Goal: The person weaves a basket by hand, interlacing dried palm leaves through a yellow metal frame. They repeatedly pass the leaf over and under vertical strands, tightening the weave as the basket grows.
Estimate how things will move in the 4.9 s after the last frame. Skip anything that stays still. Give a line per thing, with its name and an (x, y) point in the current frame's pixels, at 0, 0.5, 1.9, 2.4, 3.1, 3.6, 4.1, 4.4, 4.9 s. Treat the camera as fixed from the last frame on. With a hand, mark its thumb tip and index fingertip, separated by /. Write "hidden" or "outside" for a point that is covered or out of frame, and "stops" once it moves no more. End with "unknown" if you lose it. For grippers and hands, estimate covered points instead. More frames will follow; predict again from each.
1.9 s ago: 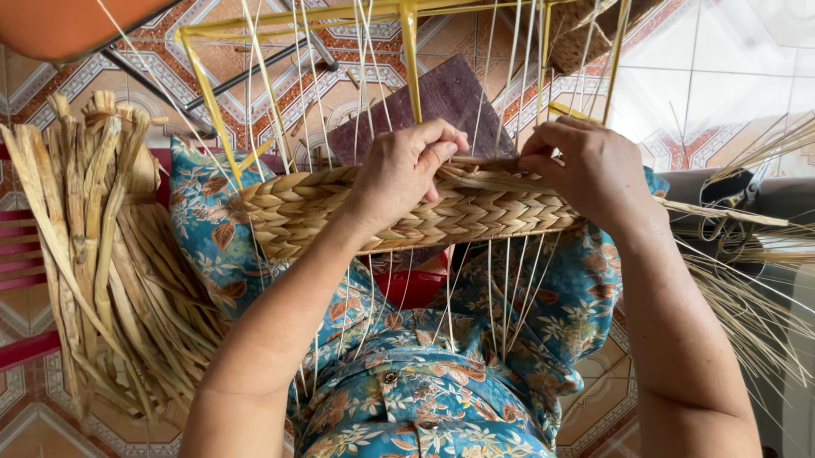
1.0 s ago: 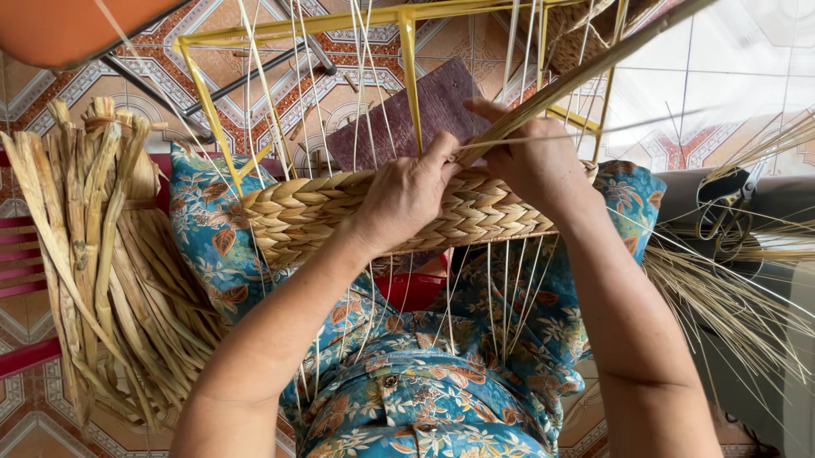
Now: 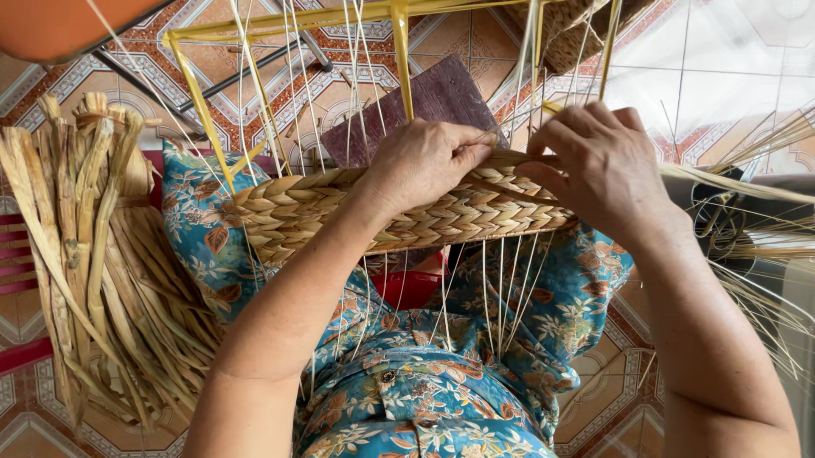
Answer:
long dried palm leaf: hidden hidden hidden hidden hidden (43, 172) (491, 302) (700, 217) (814, 206)
dried palm leaf strip: (694, 176) (662, 194) (549, 232) (549, 232) (549, 232) (549, 232) (549, 232) (549, 232) (559, 284)
left hand: (489, 148)/(486, 142) (470, 163)/(468, 134) (463, 150)/(471, 116) (231, 203)/(246, 188) (63, 223)/(40, 211) (50, 208)/(37, 208) (432, 326)/(432, 311) (452, 229)/(454, 213) (492, 166)/(489, 162)
right hand: (522, 177)/(548, 152) (521, 209)/(539, 183) (548, 168)/(554, 162) (588, 171)/(592, 137) (571, 183)/(588, 150) (688, 225)/(691, 207) (607, 295)/(567, 262) (813, 283)/outside (637, 221)/(659, 206)

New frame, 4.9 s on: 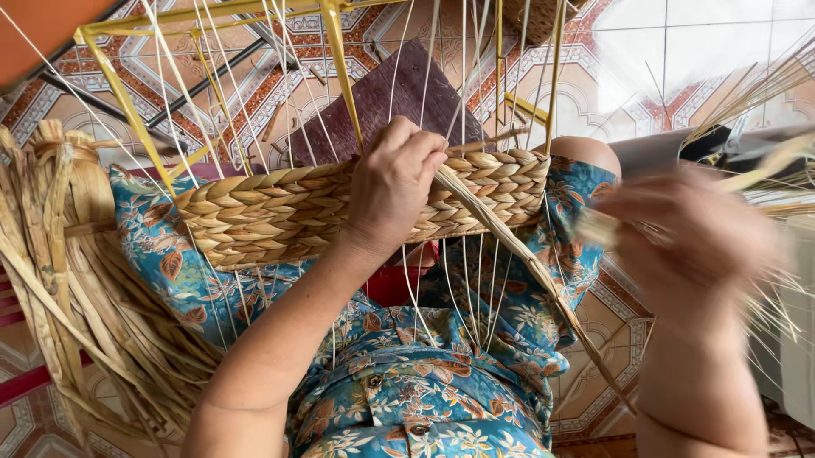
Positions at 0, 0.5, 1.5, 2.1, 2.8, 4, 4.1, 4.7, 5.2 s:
long dried palm leaf: (751, 174) (659, 150) (643, 144) (672, 149) (686, 169) (631, 263) (585, 238) (586, 227) (683, 150)
dried palm leaf strip: (535, 267) (525, 261) (463, 204) (610, 215) (608, 244) (625, 118) (658, 154) (540, 163) (503, 161)
left hand: (445, 156)/(440, 152) (443, 150)/(436, 145) (443, 145)/(436, 141) (442, 147)/(455, 142) (447, 148)/(448, 159) (453, 146)/(460, 159) (450, 138)/(462, 138) (439, 113)/(441, 107) (496, 156)/(486, 154)
right hand: (578, 205)/(597, 187) (470, 159)/(469, 147) (478, 219)/(479, 193) (478, 159)/(473, 157) (485, 153)/(493, 152) (533, 131)/(509, 138) (522, 121)/(515, 112) (551, 151)/(574, 128) (516, 154)/(512, 144)

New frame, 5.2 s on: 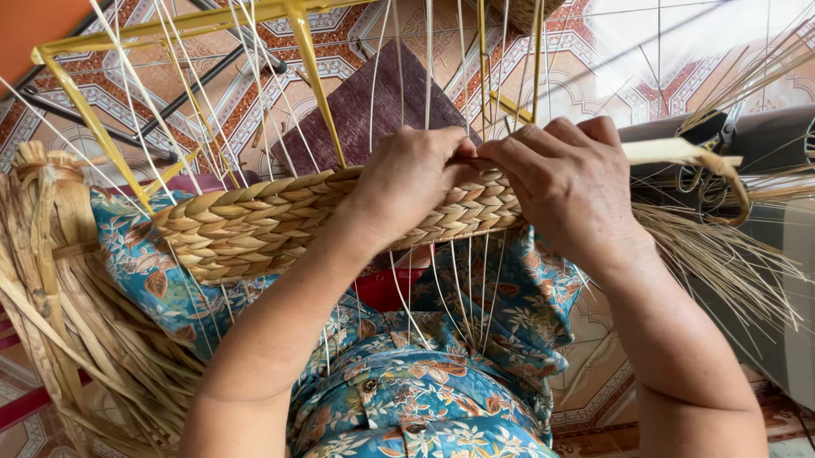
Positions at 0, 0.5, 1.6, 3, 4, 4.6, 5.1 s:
long dried palm leaf: (669, 150) (641, 116) (649, 125) (720, 170) (624, 59) (752, 81) (742, 148)
dried palm leaf strip: (490, 163) (666, 206) (517, 183) (567, 176) (569, 185) (593, 185) (568, 171)
left hand: (477, 163)/(468, 161) (448, 161)/(461, 139) (455, 148)/(462, 114) (487, 122)/(495, 129) (503, 143)/(502, 133) (516, 143)/(527, 134) (494, 121)/(493, 104)
right hand: (497, 161)/(492, 151) (483, 145)/(478, 126) (522, 203)/(542, 188) (555, 152)/(557, 145) (534, 116)/(526, 107) (574, 134)/(583, 111) (567, 175)/(587, 151)

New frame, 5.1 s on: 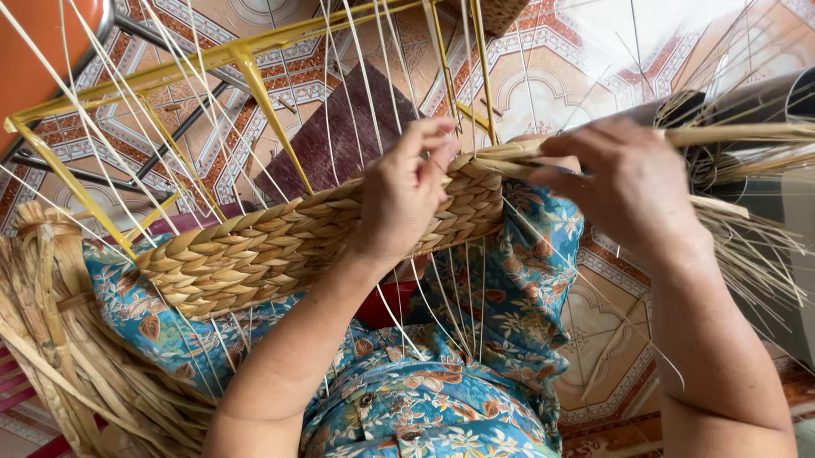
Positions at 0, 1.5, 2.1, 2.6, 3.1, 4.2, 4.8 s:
long dried palm leaf: (700, 135) (537, 45) (510, 47) (455, 51) (432, 65) (534, 137) (621, 78)
dried palm leaf strip: (535, 174) (694, 177) (694, 177) (694, 177) (694, 177) (689, 171) (601, 181)
left hand: (450, 137)/(449, 120) (484, 155)/(466, 166) (478, 157)/(470, 130) (487, 145)/(484, 157) (489, 154)/(488, 153) (467, 140)/(486, 126) (502, 147)/(506, 126)
right hand: (532, 180)/(549, 153) (509, 136)/(502, 140) (510, 141)/(522, 86) (529, 136)/(522, 126) (502, 140)/(491, 118) (522, 107)/(516, 116) (657, 16)/outside

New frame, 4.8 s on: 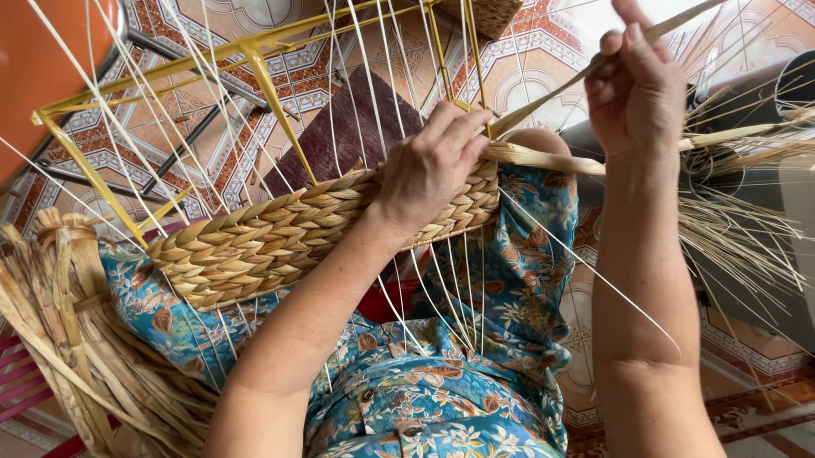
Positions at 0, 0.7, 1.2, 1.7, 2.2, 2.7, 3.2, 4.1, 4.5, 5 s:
long dried palm leaf: (599, 66) (639, 55) (619, 70) (471, 117) (463, 126) (461, 140) (457, 146) (465, 142) (497, 136) (433, 97)
dried palm leaf strip: (586, 165) (465, 87) (494, 65) (514, 52) (528, 54) (520, 57) (586, 87) (640, 144) (631, 156) (633, 156)
left hand: (491, 137)/(493, 116) (501, 111)/(496, 110) (468, 128)/(478, 102) (441, 127)/(453, 113) (453, 107)/(444, 110) (469, 157)/(458, 146) (472, 160)/(450, 152) (467, 168)/(464, 156) (503, 165)/(485, 147) (459, 132)/(464, 125)
right hand: (628, 7)/outside (498, 117)/(498, 101) (477, 113)/(492, 95) (492, 160)/(480, 88) (486, 154)/(498, 106) (483, 148)/(494, 129) (490, 141)/(496, 135) stops

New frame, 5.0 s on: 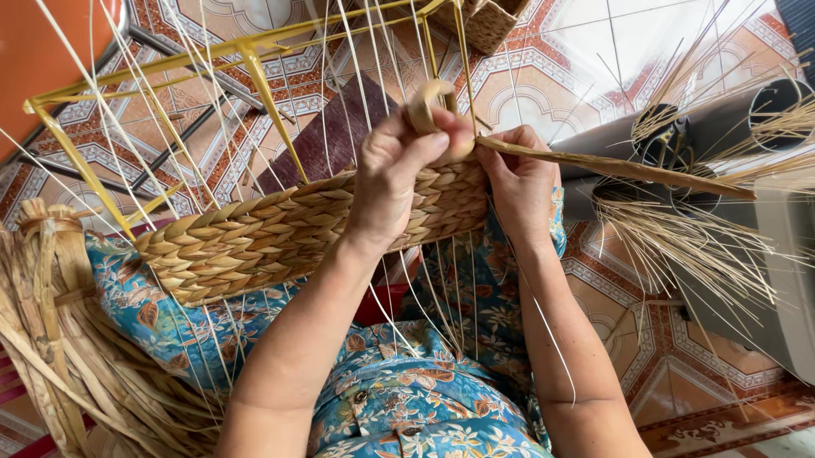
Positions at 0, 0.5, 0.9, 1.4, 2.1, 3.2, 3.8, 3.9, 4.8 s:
long dried palm leaf: (430, 102) (310, 292) (351, 326) (378, 332) (267, 296) (242, 56) (262, 64) (207, 139) (207, 171)
dried palm leaf strip: (618, 168) (482, 142) (379, 69) (345, 115) (429, 142) hidden hidden hidden hidden
left hand: (454, 136)/(459, 130) (369, 240)/(381, 252) (432, 161)/(441, 159) (427, 143)/(422, 119) (397, 148)/(406, 150) (416, 118)/(419, 121) (412, 130)/(406, 92) (388, 135)/(375, 122) (371, 139)/(360, 123)
right hand: (483, 143)/(489, 145) (485, 155)/(472, 140) (464, 130)/(467, 123) (457, 139)/(450, 136) (441, 153)/(436, 139) (443, 134)/(448, 130) (432, 125)/(441, 131) (439, 138)/(426, 130) (427, 145)/(419, 133)

